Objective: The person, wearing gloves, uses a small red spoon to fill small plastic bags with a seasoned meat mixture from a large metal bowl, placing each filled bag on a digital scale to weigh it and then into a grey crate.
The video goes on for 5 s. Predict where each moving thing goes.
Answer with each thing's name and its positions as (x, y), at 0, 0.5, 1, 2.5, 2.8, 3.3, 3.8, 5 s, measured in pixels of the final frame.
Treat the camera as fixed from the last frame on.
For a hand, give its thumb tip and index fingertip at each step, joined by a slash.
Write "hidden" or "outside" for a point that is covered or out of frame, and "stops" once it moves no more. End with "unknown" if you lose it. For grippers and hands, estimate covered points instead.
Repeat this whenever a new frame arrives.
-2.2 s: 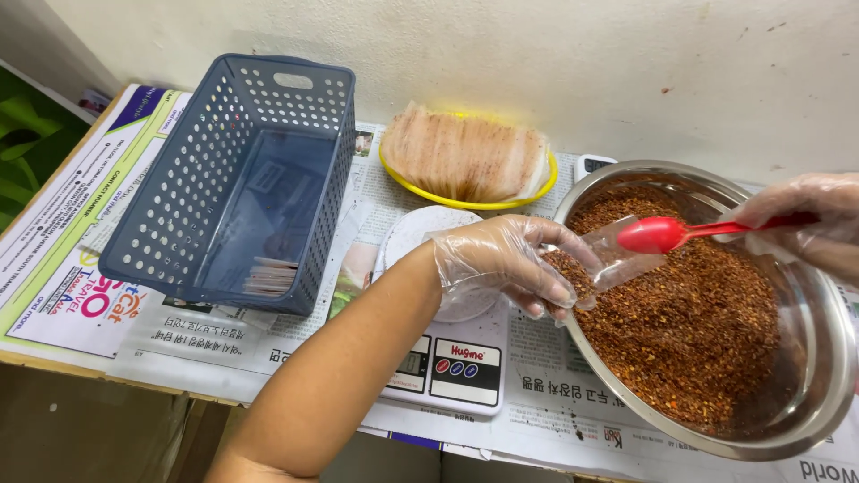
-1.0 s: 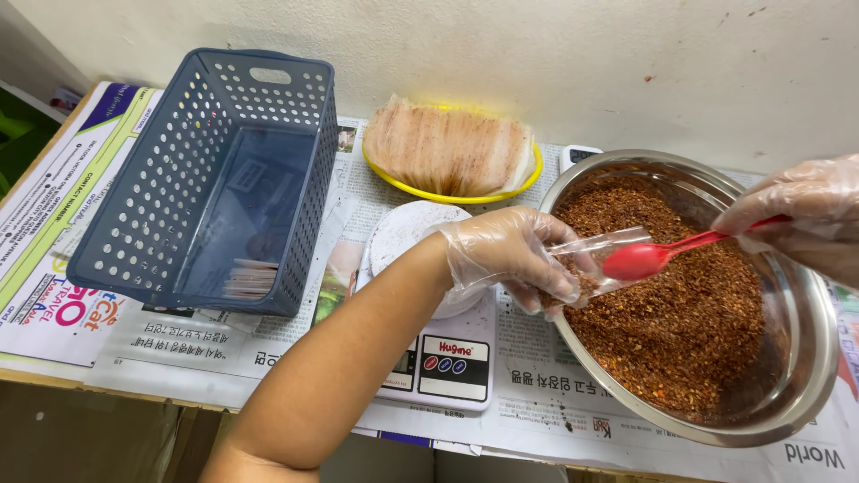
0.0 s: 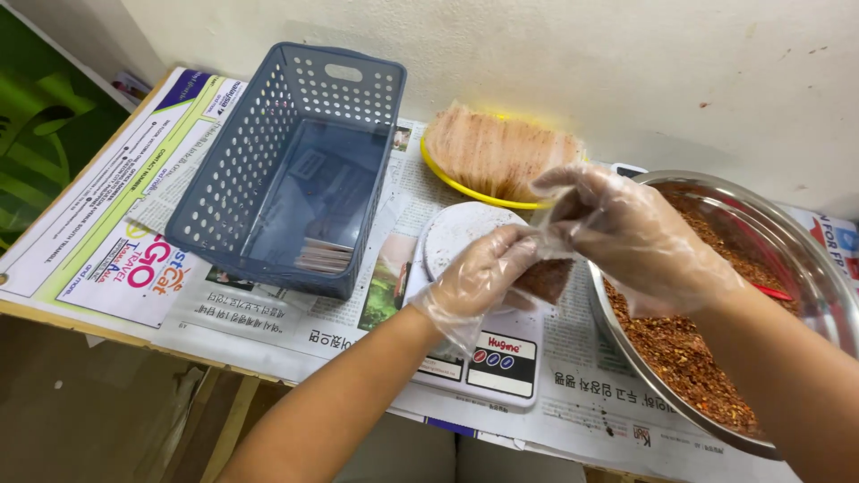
small clear plastic bag: (545, 263) (500, 244) (485, 242) (485, 242) (485, 242) (526, 238) (643, 244) (684, 280)
left hand: (540, 244)/(550, 238) (453, 209)/(470, 182) (447, 221)/(462, 189) (454, 229)/(470, 202) (468, 237)/(475, 205) (504, 247)/(488, 202) (608, 276)/(614, 247) (617, 322)/(644, 291)
right hand: (557, 238)/(535, 190) (529, 247)/(524, 200) (566, 215)/(579, 213) (568, 255)/(568, 228) (556, 241)/(562, 234) (544, 227)/(550, 223) (720, 226)/(704, 198) (785, 288)/(750, 282)

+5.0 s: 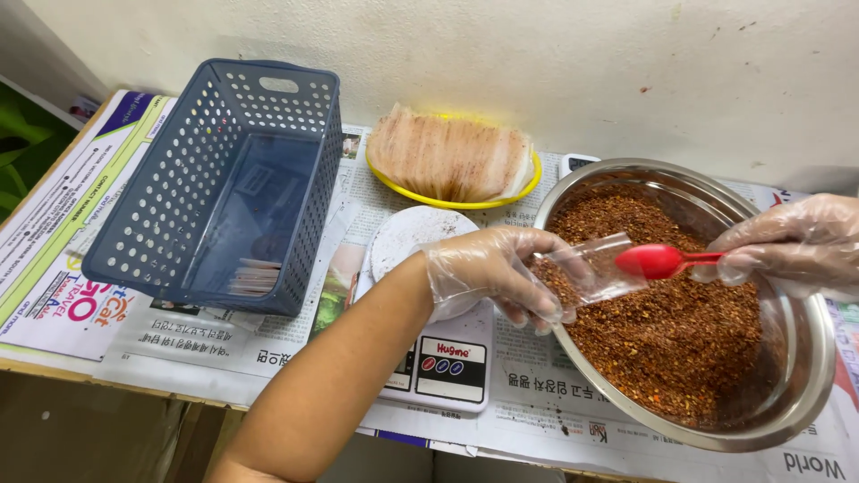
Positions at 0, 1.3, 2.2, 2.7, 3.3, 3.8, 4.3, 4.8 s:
small red plastic spoon: (703, 258) (694, 255) hidden hidden (559, 289) stops
small clear plastic bag: (588, 274) (554, 262) (432, 237) (428, 259) (428, 259) (428, 259) (442, 251) (182, 178)
left hand: (553, 317)/(583, 283) (538, 302)/(549, 263) (403, 228)/(403, 193) (383, 228)/(391, 208) (363, 234)/(379, 211) (392, 253)/(417, 232) (411, 261)/(432, 242) (408, 257)/(417, 235)
right hand: (736, 269)/(704, 264) (717, 262)/(724, 285) (485, 219)/(459, 170) (504, 214)/(512, 189) (519, 207)/(521, 210) (476, 238)/(494, 233) (492, 226)/(480, 212) (232, 159)/(223, 169)

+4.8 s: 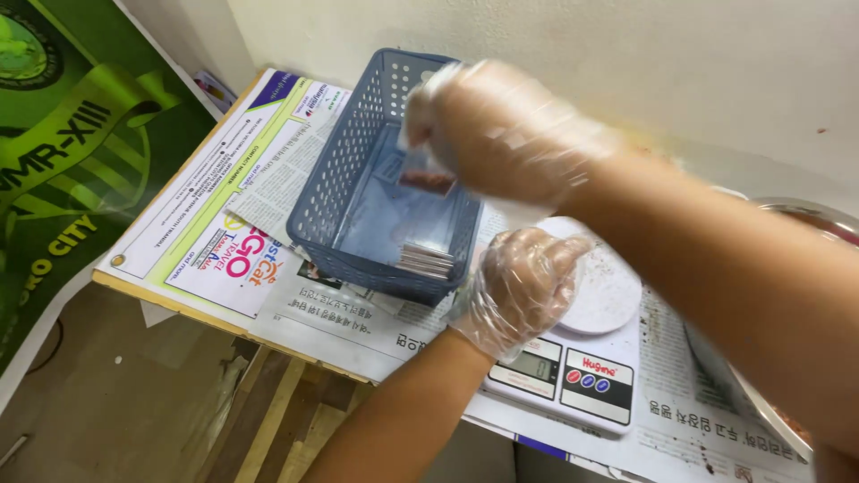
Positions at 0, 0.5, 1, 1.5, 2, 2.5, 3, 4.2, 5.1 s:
small clear plastic bag: (428, 161) (428, 192) (427, 217) (427, 236) stops
left hand: (563, 266)/(582, 246) (570, 269)/(577, 241) (571, 268)/(567, 234) (560, 262)/(566, 238) (558, 265)/(565, 245) (558, 260)/(554, 233) (578, 201)/(605, 191) (626, 184)/(576, 155) (606, 174)/(574, 167)
right hand: (437, 148)/(423, 156) (452, 227)/(421, 226) (435, 228)/(432, 244) (443, 226)/(409, 222) (435, 255)/(441, 263) (465, 165)/(471, 171) (781, 272)/(786, 175) (754, 384)/(798, 311) (752, 386)/(798, 314)

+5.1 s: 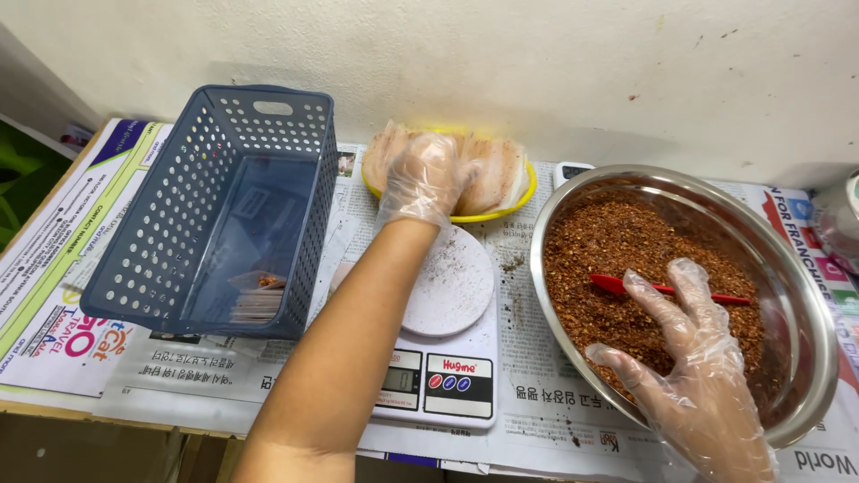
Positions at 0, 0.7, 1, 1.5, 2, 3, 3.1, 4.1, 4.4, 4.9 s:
small red plastic spoon: (668, 290) (668, 290) (668, 290) (668, 290) (668, 290) (654, 281) (679, 267) (762, 225) (761, 217) (794, 214)
small clear plastic bag: hidden hidden (441, 114) (636, 241) (690, 231) (578, 243) (585, 242) (638, 239) (645, 235) (660, 257)
left hand: (479, 168)/(447, 167) (460, 167)/(438, 169) (456, 126)/(425, 142) (641, 214)/(602, 195) (663, 264)/(627, 223) (552, 233)/(562, 247) (561, 231)/(567, 246) (613, 217)/(600, 249) (619, 216)/(610, 244) (651, 254)/(658, 226)
right hand: (606, 362)/(632, 283) (604, 362)/(632, 287) (610, 360)/(640, 287) (661, 252)/(659, 195) (724, 221)/(722, 237) (687, 295)/(680, 283) (720, 288)/(672, 253) (771, 241)/(740, 212) (788, 222)/(748, 204) (726, 237)/(755, 198)

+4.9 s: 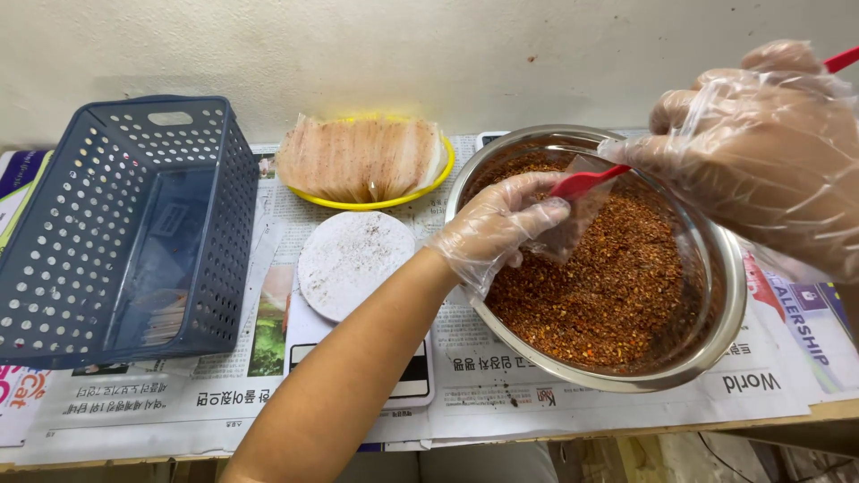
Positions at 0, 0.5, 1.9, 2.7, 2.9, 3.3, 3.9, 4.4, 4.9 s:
small red plastic spoon: (658, 154) (661, 141) (601, 153) (485, 260) stops
small clear plastic bag: (569, 215) (551, 213) (558, 207) (513, 210) (477, 215) (374, 238) (378, 262) stops
left hand: (563, 214)/(572, 185) (534, 248)/(547, 204) (538, 254)/(573, 215) (499, 247)/(527, 213) (468, 243)/(498, 202) (301, 218)/(315, 191) (290, 234)/(306, 210) (321, 244)/(324, 219) (363, 272)/(359, 232)
right hand: (623, 186)/(651, 143) (687, 151)/(669, 130) (605, 166)/(636, 135) (572, 177)/(544, 147) (508, 205)/(475, 146) (392, 223)/(375, 191) (423, 216)/(430, 204) (412, 231)/(426, 226) (397, 235)/(403, 229)

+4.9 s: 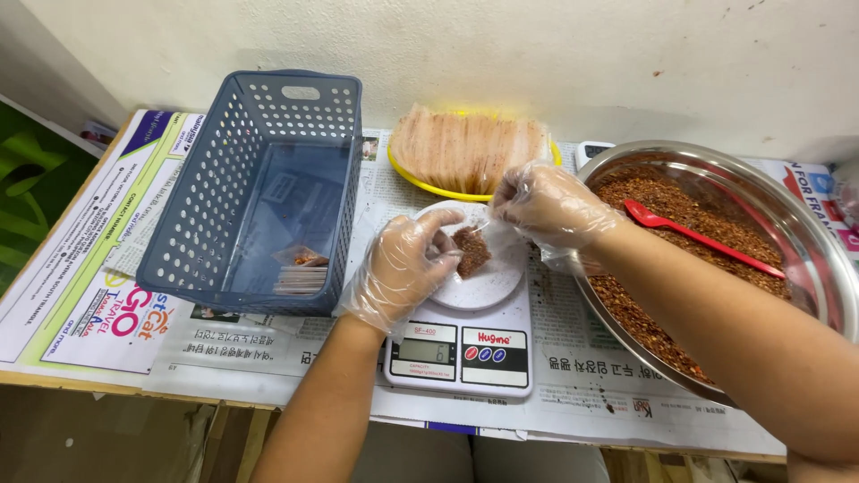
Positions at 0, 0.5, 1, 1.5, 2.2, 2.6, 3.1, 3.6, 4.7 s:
small red plastic spoon: (703, 240) (703, 240) (719, 246) (760, 204) (718, 203) (738, 207) (731, 214) (722, 254) (722, 254)
small clear plastic bag: (481, 244) (570, 209) (636, 214) (629, 208) (649, 218) (630, 217) (627, 184) (593, 195) (477, 248)
left hand: (459, 257)/(462, 218) (553, 217)/(552, 205) (598, 205)/(594, 214) (591, 187)/(594, 194) (612, 198)/(607, 204) (600, 196)/(594, 203) (577, 189)/(588, 184) (546, 179)/(579, 179) (412, 208)/(427, 196)
right hand: (495, 225)/(498, 221) (620, 171)/(609, 161) (710, 260)/(715, 262) (801, 226)/(770, 210) (740, 223)/(727, 206) (775, 222)/(760, 211) (743, 236)/(722, 225) (625, 168)/(615, 116) (521, 215)/(529, 198)

